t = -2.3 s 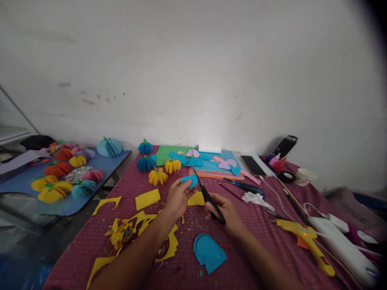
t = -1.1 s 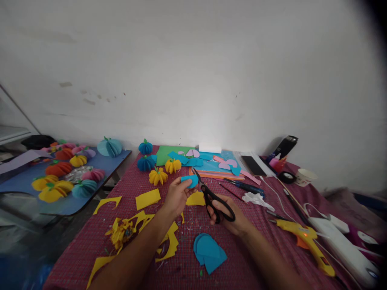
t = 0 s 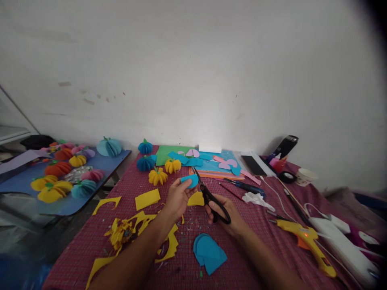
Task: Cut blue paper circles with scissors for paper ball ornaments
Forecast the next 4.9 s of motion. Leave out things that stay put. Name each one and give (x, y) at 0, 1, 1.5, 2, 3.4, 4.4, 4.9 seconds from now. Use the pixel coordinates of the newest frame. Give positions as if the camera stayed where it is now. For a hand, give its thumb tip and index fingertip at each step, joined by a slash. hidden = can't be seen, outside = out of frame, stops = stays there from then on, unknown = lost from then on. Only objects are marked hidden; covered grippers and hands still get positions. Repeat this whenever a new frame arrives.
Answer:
black scissors: (209, 197) (209, 195) (209, 196) (210, 196) (222, 195) (223, 196) (226, 197)
blue paper semicircle template: (190, 181) (192, 183) (191, 183) (191, 183) (192, 183) (188, 183) (200, 193)
yellow paper semicircle: hidden hidden hidden hidden (193, 181) (193, 179) (203, 199)
left hand: (192, 181)/(190, 180) (193, 182)/(191, 181) (193, 182)/(191, 182) (193, 182)/(190, 182) (194, 183)/(193, 183) (190, 180)/(187, 175) (202, 192)/(203, 187)
right hand: (210, 203)/(208, 206) (211, 201)/(207, 203) (211, 202)/(208, 203) (212, 203)/(208, 202) (228, 204)/(226, 197) (228, 204)/(228, 202) (210, 193)/(207, 187)

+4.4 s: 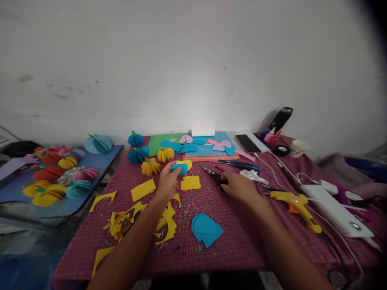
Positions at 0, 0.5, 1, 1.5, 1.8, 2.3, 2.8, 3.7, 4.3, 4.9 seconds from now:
blue paper semicircle template: (180, 169) (192, 177) (195, 180) (190, 175) (184, 169) (184, 168) (182, 167) (196, 182) (197, 176) (197, 176)
yellow paper semicircle: (186, 165) (197, 183) (201, 184) (202, 182) (199, 200) (199, 196) stops
yellow paper rectangle: (190, 183) (190, 183) (190, 183) (190, 183) (190, 183) (188, 183) (196, 172) (193, 178) stops
left hand: (182, 166)/(179, 162) (194, 176)/(195, 171) (196, 178)/(199, 175) (190, 172)/(189, 174) (182, 166)/(182, 170) (182, 165)/(183, 169) (181, 165)/(183, 168) (195, 177)/(191, 179) (194, 173)/(190, 179) (194, 173)/(190, 179)
right hand: (222, 184)/(222, 182) (203, 176)/(199, 170) (203, 176)/(201, 178) (202, 179)/(201, 180) (198, 192)/(198, 194) (198, 182)/(197, 181) (202, 175)/(203, 183) (200, 180)/(200, 187) (201, 176)/(204, 184) (200, 177)/(204, 184)

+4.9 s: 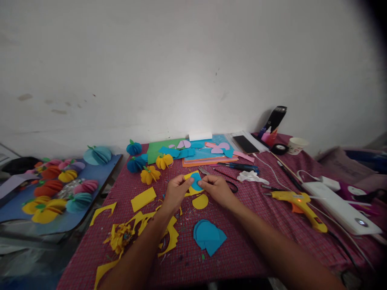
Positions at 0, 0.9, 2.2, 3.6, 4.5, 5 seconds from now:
black scissors: (224, 182) (224, 182) (224, 182) (224, 182) (224, 182) (215, 182)
blue paper semicircle template: (197, 182) (197, 183) (198, 183) (197, 184) (196, 184) (187, 176)
yellow paper rectangle: (193, 181) (193, 183) (194, 183) (194, 184) (193, 180) (184, 173)
left hand: (193, 179)/(190, 186) (193, 180)/(189, 186) (193, 180)/(189, 187) (194, 180)/(190, 187) (197, 184)/(196, 184) (187, 176)/(187, 176)
right hand: (199, 183)/(203, 189) (198, 184)/(203, 189) (200, 186)/(203, 189) (200, 186)/(203, 189) (202, 181)/(206, 186) (217, 184)/(219, 183)

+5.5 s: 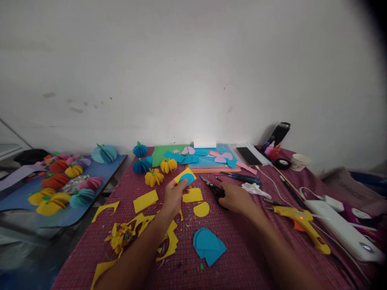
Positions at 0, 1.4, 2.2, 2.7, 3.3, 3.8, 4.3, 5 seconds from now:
black scissors: (215, 189) (198, 189) stops
blue paper semicircle template: (187, 180) (180, 176) stops
yellow paper rectangle: (184, 176) (176, 173) stops
left hand: (187, 180)/(187, 179) (181, 176)/(179, 174) (181, 177)/(180, 175) stops
right hand: (221, 198)/(216, 188) (199, 195)/(196, 191) (196, 197)/(193, 191) (196, 198)/(193, 192) (195, 198)/(193, 193) (195, 197)/(193, 193) (196, 198)/(194, 193) (198, 196)/(196, 192)

